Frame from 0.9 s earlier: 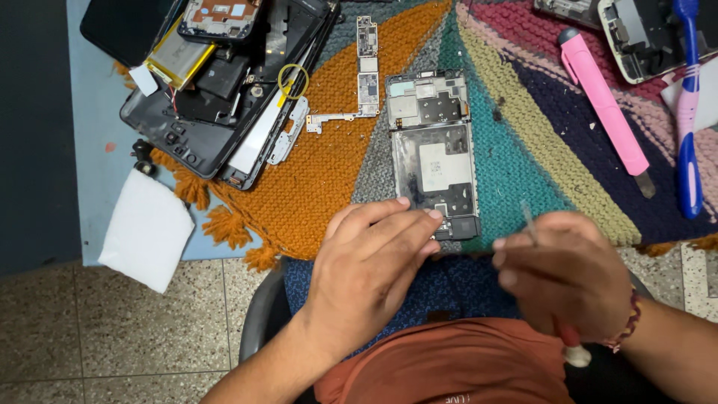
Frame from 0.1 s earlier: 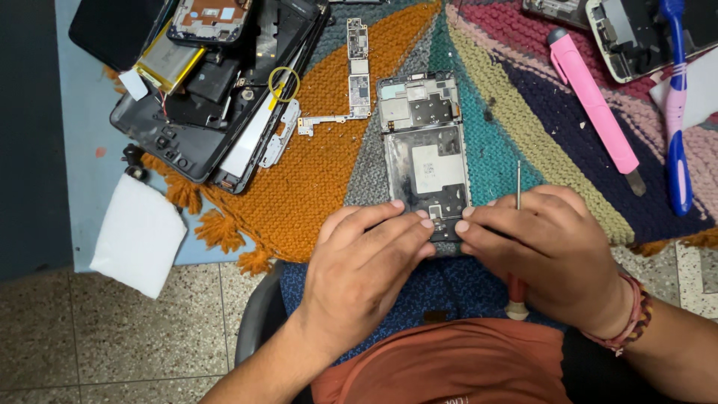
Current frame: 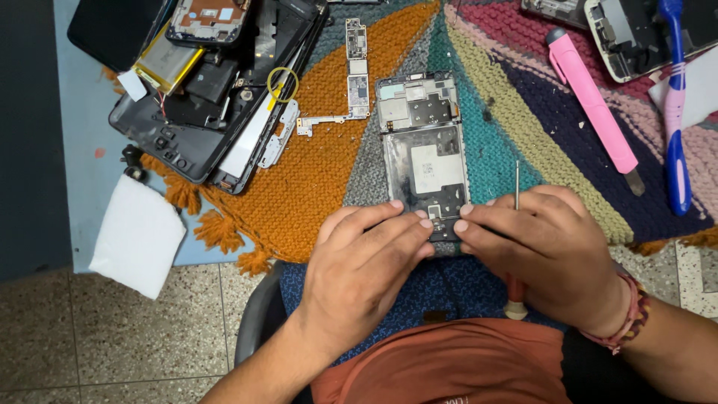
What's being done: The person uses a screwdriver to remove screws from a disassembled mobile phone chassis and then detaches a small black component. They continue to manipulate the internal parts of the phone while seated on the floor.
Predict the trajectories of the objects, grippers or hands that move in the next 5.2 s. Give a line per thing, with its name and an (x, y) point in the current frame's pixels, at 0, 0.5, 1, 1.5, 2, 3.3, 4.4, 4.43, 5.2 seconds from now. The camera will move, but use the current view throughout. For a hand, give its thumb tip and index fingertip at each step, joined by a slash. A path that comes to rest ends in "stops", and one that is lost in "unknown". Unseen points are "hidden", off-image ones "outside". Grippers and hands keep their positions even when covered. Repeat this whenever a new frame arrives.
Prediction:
red-handled screwdriver: (516, 245) (520, 250) (522, 255) (526, 255) (521, 255) (524, 245) stops
left hand: (426, 255)/(426, 228) (426, 256)/(423, 226) (425, 263)/(418, 225) (416, 259)/(410, 207) (416, 273)/(415, 251) (411, 264)/(417, 242) (414, 259)/(419, 236) stops
right hand: (478, 251)/(463, 232) (474, 262)/(467, 241) (465, 262)/(476, 231) (471, 263)/(479, 237) (470, 263)/(475, 244) (477, 260)/(471, 240) (469, 251)/(472, 230) stops

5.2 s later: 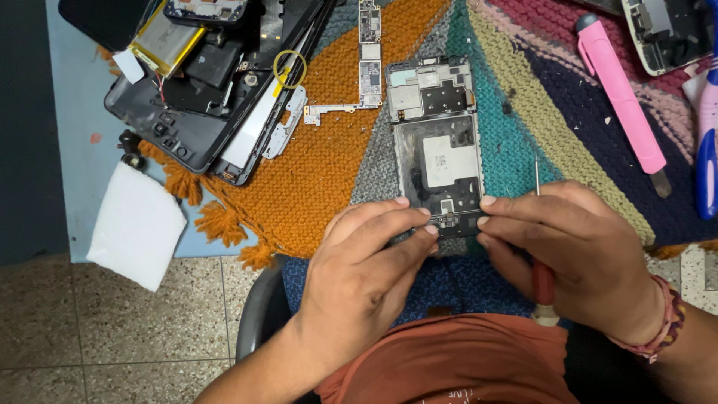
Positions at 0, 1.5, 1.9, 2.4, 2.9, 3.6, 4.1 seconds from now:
left hand: (424, 256)/(432, 234) (427, 258)/(438, 234) (429, 257)/(438, 234) (428, 256)/(433, 234) (428, 263)/(434, 230) (429, 265)/(444, 225) (431, 255)/(444, 226)

